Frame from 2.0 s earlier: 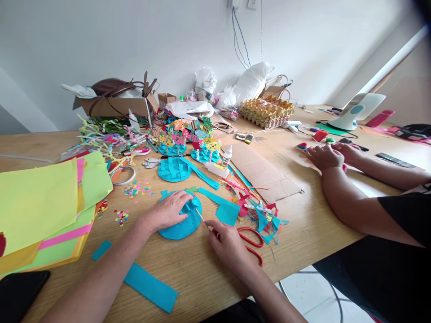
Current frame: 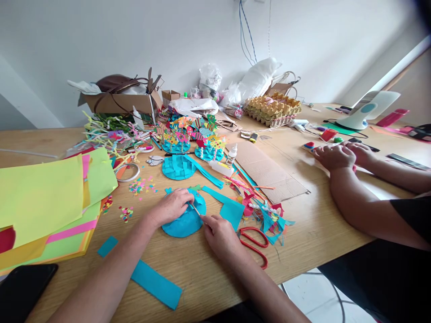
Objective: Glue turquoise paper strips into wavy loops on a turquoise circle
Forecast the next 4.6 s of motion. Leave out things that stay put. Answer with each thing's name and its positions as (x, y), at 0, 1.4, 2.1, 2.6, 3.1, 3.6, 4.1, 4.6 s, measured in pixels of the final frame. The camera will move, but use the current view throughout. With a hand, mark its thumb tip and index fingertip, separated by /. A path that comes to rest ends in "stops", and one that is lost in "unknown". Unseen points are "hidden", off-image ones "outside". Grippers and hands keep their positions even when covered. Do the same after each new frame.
left hand: (186, 203)/(193, 207) (184, 203)/(191, 207) (184, 202)/(190, 204) (191, 197)/(189, 205) stops
right hand: (207, 224)/(197, 220) (208, 222)/(199, 217) (211, 224)/(200, 218) (214, 234)/(202, 232) (208, 228)/(198, 222) (208, 228)/(198, 220) (210, 231)/(200, 224) (209, 225)/(200, 219)

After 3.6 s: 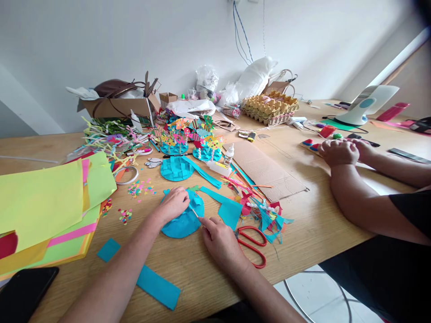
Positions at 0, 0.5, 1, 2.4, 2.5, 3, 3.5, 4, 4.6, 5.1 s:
thin wooden stick: (197, 216) (199, 218) (199, 215) (200, 218) (196, 218) (187, 222) (176, 235) (173, 236) (184, 234) (183, 234)
left hand: (187, 198)/(187, 205) (187, 198)/(187, 205) (187, 198)/(187, 205) (176, 195)/(181, 196) (169, 199)/(175, 200) (152, 227)/(160, 225) (155, 230)/(163, 226) (155, 228)/(162, 226) (157, 231)/(165, 233) (155, 234)/(167, 234)
right hand: (206, 228)/(196, 221) (208, 231)/(198, 225) (207, 225)/(199, 220) (207, 228)/(198, 222) (206, 230)/(196, 223) (196, 235)/(188, 226) (191, 249)/(177, 240) (187, 249)/(175, 243) (199, 247)/(187, 239) (195, 244)/(182, 238)

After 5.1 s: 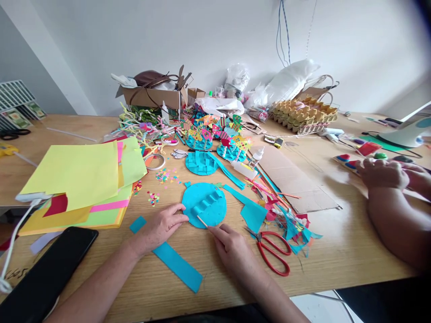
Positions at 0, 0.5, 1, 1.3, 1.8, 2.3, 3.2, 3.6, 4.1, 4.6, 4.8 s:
thin wooden stick: (207, 226) (203, 224) (204, 225) (202, 225) (207, 229) (211, 219) (208, 219) (208, 219) (215, 220) (218, 214) (218, 212)
left hand: (181, 221)/(191, 222) (180, 220)/(191, 222) (180, 220)/(191, 222) (179, 221)/(191, 222) (180, 220)/(191, 221) (180, 221)/(191, 221) (180, 221)/(192, 219) (180, 221)/(192, 219) (181, 220)/(191, 217) (184, 209)/(195, 209) (188, 204)/(199, 204)
right hand: (218, 237)/(205, 229) (214, 235)/(202, 228) (214, 235)/(202, 228) (214, 236)/(201, 230) (220, 240)/(206, 232) (222, 230)/(210, 223) (217, 230)/(207, 227) (217, 230)/(207, 226) (227, 229)/(214, 222) (229, 226)/(217, 218) (228, 222)/(217, 216)

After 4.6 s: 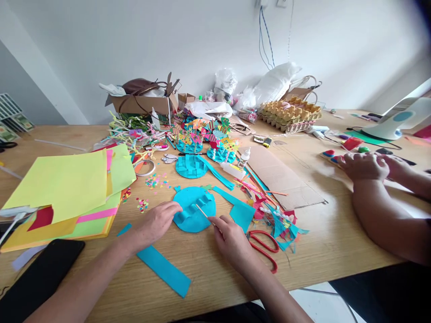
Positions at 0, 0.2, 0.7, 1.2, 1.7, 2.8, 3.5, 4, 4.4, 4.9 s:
thin wooden stick: (207, 216) (207, 214) (206, 214) (206, 214) (207, 214) (212, 209) stops
right hand: (217, 227)/(206, 220) (216, 224)/(207, 218) (215, 223)/(205, 219) (215, 224)/(204, 219) (217, 222)/(206, 216) (218, 217)/(210, 214) stops

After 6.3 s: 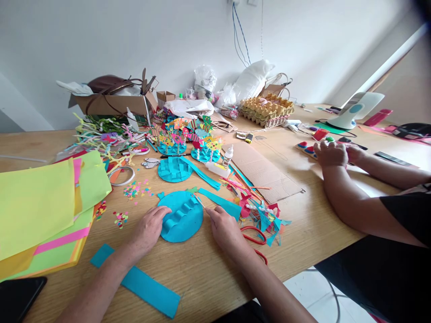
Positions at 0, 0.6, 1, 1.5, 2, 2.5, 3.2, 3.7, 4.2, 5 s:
thin wooden stick: (204, 207) (203, 208) (204, 208) (206, 206) (206, 240) (229, 254) (223, 246) (222, 229) (221, 230) (219, 243)
turquoise paper circle with one wavy strip: (181, 216) (180, 217) (181, 216) (180, 217) (180, 217) (180, 217) (175, 222) (172, 219) stops
left hand: (158, 220)/(172, 213) (160, 219)/(173, 213) (159, 219)/(172, 214) (160, 218)/(172, 213) (145, 211)/(156, 208) (155, 207)/(160, 201) (152, 212)/(151, 208) (152, 222)/(152, 210) (147, 218)/(151, 210) (153, 213)/(158, 208)
right hand: (213, 217)/(203, 211) (212, 218)/(203, 215) (212, 217)/(203, 212) (214, 214)/(205, 209) (212, 245)/(200, 243) (216, 236)/(211, 235) (210, 224)/(207, 224) (212, 218)/(207, 220) (224, 232)/(215, 230) (224, 218)/(222, 220)

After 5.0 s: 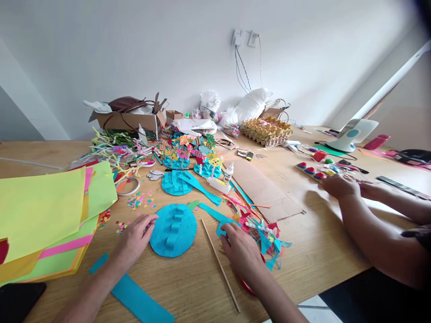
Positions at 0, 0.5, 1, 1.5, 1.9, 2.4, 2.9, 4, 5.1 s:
wide turquoise paper strip: (129, 294) (129, 294) (129, 294) (129, 294) (129, 294) (131, 297) (130, 297) (147, 285) (138, 282)
left hand: (155, 224)/(160, 220) (152, 225)/(160, 220) (148, 224)/(159, 218) (147, 222)/(156, 216) (126, 254)/(139, 246) (108, 286)/(123, 285) (110, 284)/(116, 287) (129, 273)/(143, 269) (118, 247)/(134, 226)
right hand: (224, 235)/(221, 236) (208, 198)/(207, 196) (203, 190)/(203, 191) (202, 190)/(202, 191) (171, 289)/(173, 284) outside/(158, 305) (160, 318)/(159, 305) (173, 296)/(171, 297) (161, 312)/(161, 309)

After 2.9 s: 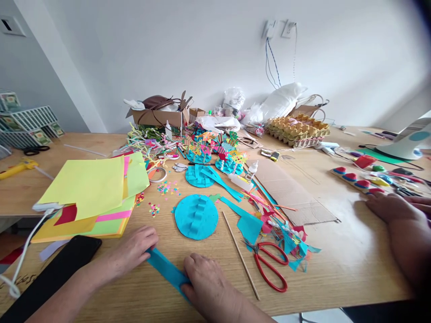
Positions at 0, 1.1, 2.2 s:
wide turquoise paper strip: (162, 264) (176, 257) (171, 252)
left hand: (146, 250)/(151, 254) (161, 245)/(172, 244) (154, 221)/(166, 207)
right hand: (187, 285)/(185, 276) (198, 271)/(196, 271) (190, 279)/(190, 276)

